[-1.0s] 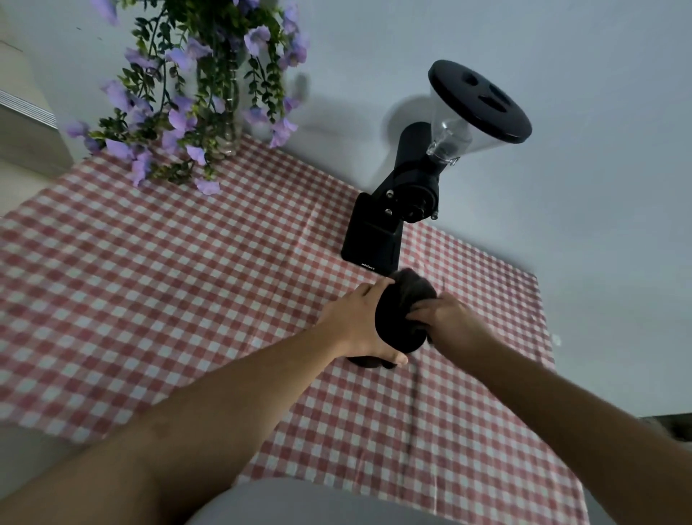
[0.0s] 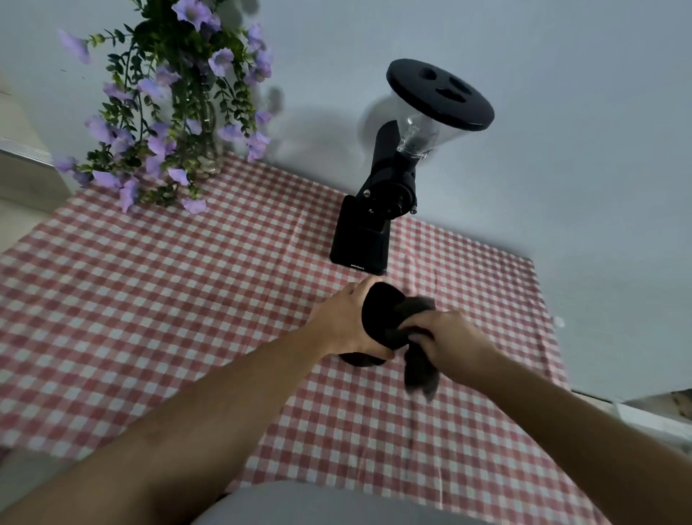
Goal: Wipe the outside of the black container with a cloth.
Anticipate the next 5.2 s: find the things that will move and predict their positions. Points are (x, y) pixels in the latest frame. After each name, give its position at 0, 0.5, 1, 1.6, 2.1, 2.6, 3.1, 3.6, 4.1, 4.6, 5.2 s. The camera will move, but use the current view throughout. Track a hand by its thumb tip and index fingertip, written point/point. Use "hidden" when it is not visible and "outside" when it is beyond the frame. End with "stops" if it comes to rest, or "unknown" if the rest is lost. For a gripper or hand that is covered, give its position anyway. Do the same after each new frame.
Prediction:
dark gray cloth: (417, 344) (412, 364) (416, 325) (415, 302) (403, 317) (415, 314) (396, 336) (408, 316) (410, 291) (392, 296) (385, 331)
left hand: (397, 357)/(384, 284) (376, 357)/(388, 273) (382, 362)/(397, 278) (390, 362)/(394, 281) (369, 356)/(387, 280) (401, 341)/(363, 265) (381, 340)/(371, 264) (392, 347)/(371, 267) (368, 354)/(390, 269) stops
right hand: (410, 328)/(394, 326) (432, 344)/(415, 342) (434, 317)/(426, 308) (433, 302)/(425, 286) (424, 313)/(409, 299) (407, 356)/(405, 339) (415, 340)/(398, 325) (430, 318)/(414, 302) (427, 311)/(417, 296) (399, 313)/(385, 295) (393, 341)/(377, 322)

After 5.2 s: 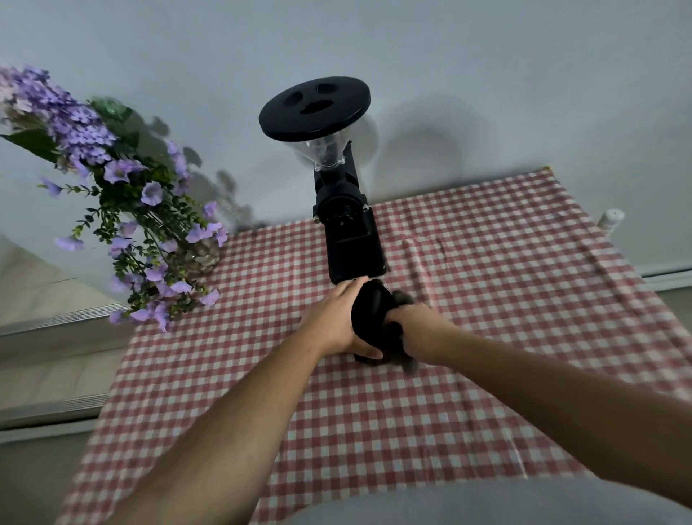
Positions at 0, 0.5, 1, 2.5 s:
black round container: (372, 322) (375, 322) (366, 322) (358, 288)
dark gray cloth: (400, 328) (450, 297) (448, 333) (448, 333)
left hand: (384, 357)/(370, 273) (371, 357)/(371, 271) (381, 355)/(337, 293) (323, 290)/(323, 277)
right hand: (404, 337)/(383, 325) (446, 327)/(430, 306) (422, 284)/(407, 278) (392, 270)/(383, 269)

